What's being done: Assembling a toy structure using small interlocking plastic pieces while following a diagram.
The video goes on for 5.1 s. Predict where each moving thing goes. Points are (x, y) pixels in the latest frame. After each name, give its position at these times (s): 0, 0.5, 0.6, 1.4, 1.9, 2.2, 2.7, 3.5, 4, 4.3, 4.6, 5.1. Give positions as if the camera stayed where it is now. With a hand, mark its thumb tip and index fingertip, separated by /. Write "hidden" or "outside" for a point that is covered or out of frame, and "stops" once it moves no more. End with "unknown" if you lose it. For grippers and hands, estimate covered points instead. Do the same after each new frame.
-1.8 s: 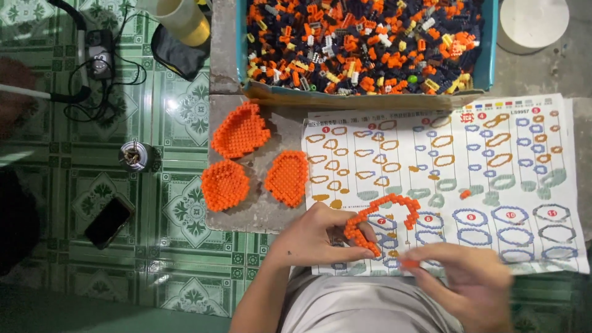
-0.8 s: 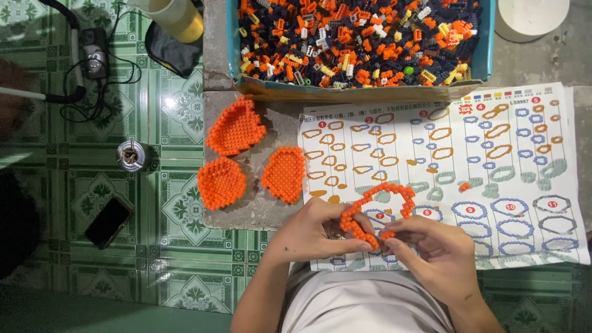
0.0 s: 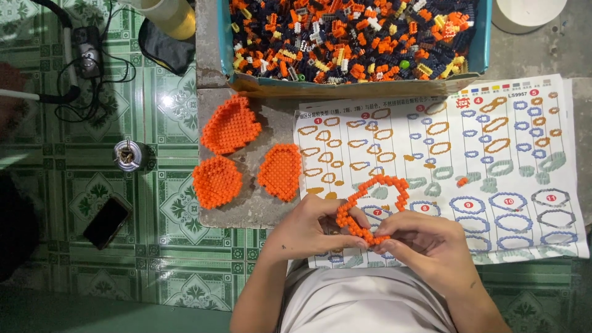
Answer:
orange brick ring structure: (372, 208) (372, 210) (371, 209) (375, 210) (375, 214) (375, 212) (374, 210) (367, 200) (360, 193) (361, 195) stops
small orange brick: (462, 182) (462, 182) (462, 182) (462, 182) (462, 182) (460, 183) (458, 183) (412, 210) (381, 228) stops
left hand: (367, 249)/(366, 233) (365, 248)/(367, 230) (366, 248)/(366, 231) (367, 248)/(369, 229) (367, 245)/(367, 232) (368, 246)/(369, 229) (367, 245)/(369, 230) (367, 239)/(365, 225) (366, 231)/(362, 218) stops
right hand: (384, 242)/(379, 236) (383, 244)/(379, 237) (383, 242)/(379, 237) (383, 242)/(382, 234) (429, 213)/(430, 204) (459, 189)/(447, 180) (470, 180)/(459, 176) (400, 232)/(393, 226) (383, 234)/(383, 225) stops

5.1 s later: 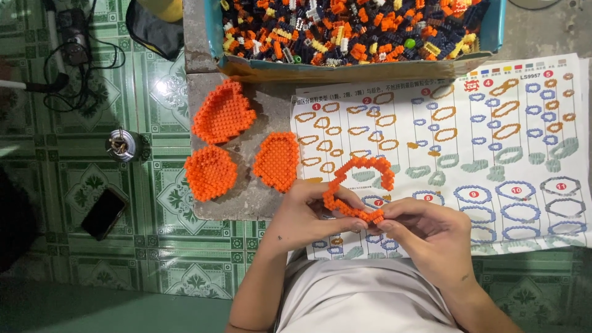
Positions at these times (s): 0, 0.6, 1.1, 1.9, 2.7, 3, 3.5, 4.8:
orange brick ring structure: (358, 188) (359, 188) (359, 188) (360, 189) (363, 194) (365, 198) (364, 199) (358, 192)
left hand: (365, 226)/(358, 210) (366, 226)/(361, 212) (367, 226)/(362, 211) (366, 226)/(362, 213) (370, 227)/(371, 215) (370, 229)/(370, 219) (369, 229)/(370, 222) (368, 230)/(366, 216)
right hand: (382, 224)/(385, 216) (381, 223)/(384, 216) (380, 223)/(385, 216) (381, 223)/(384, 215) (383, 225)/(381, 212) (381, 232)/(384, 217) (380, 230)/(384, 215) (332, 27)/(327, 20)

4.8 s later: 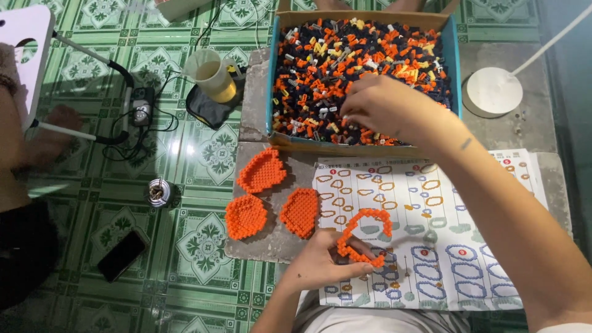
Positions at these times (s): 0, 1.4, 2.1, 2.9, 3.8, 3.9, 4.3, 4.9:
orange brick ring structure: (364, 237) (365, 238) (365, 238) (364, 237) (364, 237) (364, 237) (364, 237) (379, 259)
left hand: (372, 267)/(370, 258) (373, 268)/(373, 263) (372, 269)/(372, 262) (372, 269)/(371, 261) (372, 269)/(374, 260) (371, 268)/(372, 262) (372, 268)/(373, 261) (377, 277)/(385, 267)
right hand: (347, 120)/(343, 116) (383, 129)/(361, 111) (363, 121)/(341, 112) (367, 93)/(345, 110) (369, 137)/(374, 140) (373, 134)/(370, 139) (376, 124)/(372, 127) (478, 225)/(478, 234)

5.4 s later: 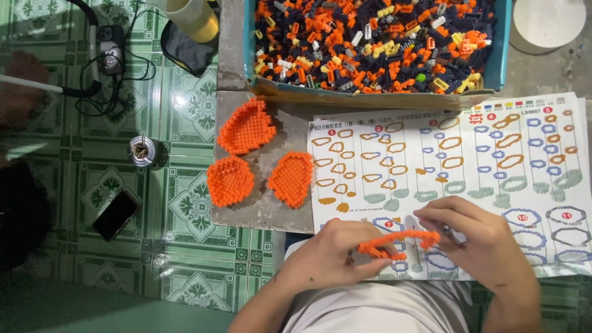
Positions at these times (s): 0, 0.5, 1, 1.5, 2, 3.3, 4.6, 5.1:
orange brick ring structure: (397, 243) (387, 238) (389, 237) (387, 222) (391, 218) (395, 226) (382, 216) (380, 210)
tiny orange brick: hidden hidden hidden (416, 231) (408, 246) (402, 254) hidden hidden
left hand: (389, 260)/(398, 256) (380, 256)/(389, 252) (384, 256)/(393, 250) (386, 255)/(392, 246) (390, 260)/(398, 245) (390, 266)/(401, 254) (383, 236)/(386, 240) (382, 235)/(381, 237)
right hand: (437, 227)/(419, 215) (434, 226)/(423, 216) (432, 231)/(424, 226) (419, 240)/(421, 233) (421, 255)/(418, 249) (418, 263)/(412, 256) (458, 205)/(461, 185) (343, 33)/(330, 34)

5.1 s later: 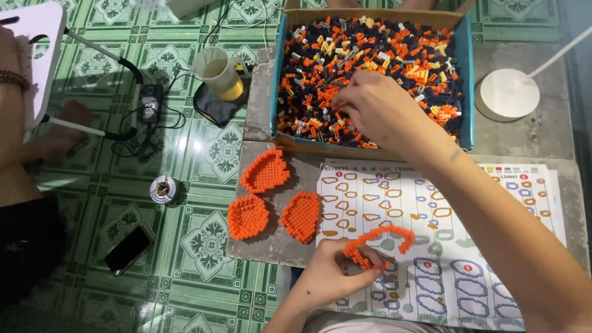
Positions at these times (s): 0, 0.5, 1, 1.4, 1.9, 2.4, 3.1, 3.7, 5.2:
orange brick ring structure: (377, 245) (379, 247) (381, 251) (387, 262) (395, 269) (393, 262) (397, 255) stops
left hand: (379, 268)/(378, 270) (379, 275)/(383, 273) (379, 279)/(383, 279) (381, 286)/(385, 286) (382, 292)/(390, 290) (388, 289)/(391, 286) (392, 289)/(392, 276) (393, 288)/(394, 274) (391, 288)/(394, 269)
right hand: (344, 103)/(334, 103) (348, 98)/(342, 101) (328, 96)/(326, 88) (327, 91)/(331, 87) (322, 89)/(328, 96) (495, 213)/(489, 206) (415, 284)/(415, 283) (406, 282)/(407, 281) (408, 282)/(404, 280)

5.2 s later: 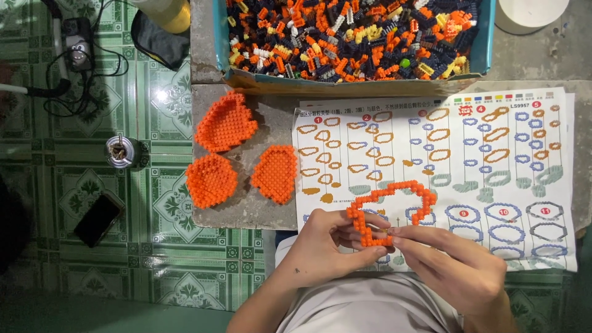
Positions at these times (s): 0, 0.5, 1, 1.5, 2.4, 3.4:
orange brick ring structure: (390, 212) (390, 212) (388, 218) (392, 226) (386, 224) (383, 227)
left hand: (383, 252)/(387, 229) (382, 250)/(386, 228) (383, 243)/(378, 237) (381, 247)/(382, 246) stops
right hand: (404, 245)/(398, 243) (403, 249)/(396, 241) (415, 243)/(428, 240) (420, 239)/(442, 209) (412, 239)/(428, 207) (413, 79)/(407, 73)

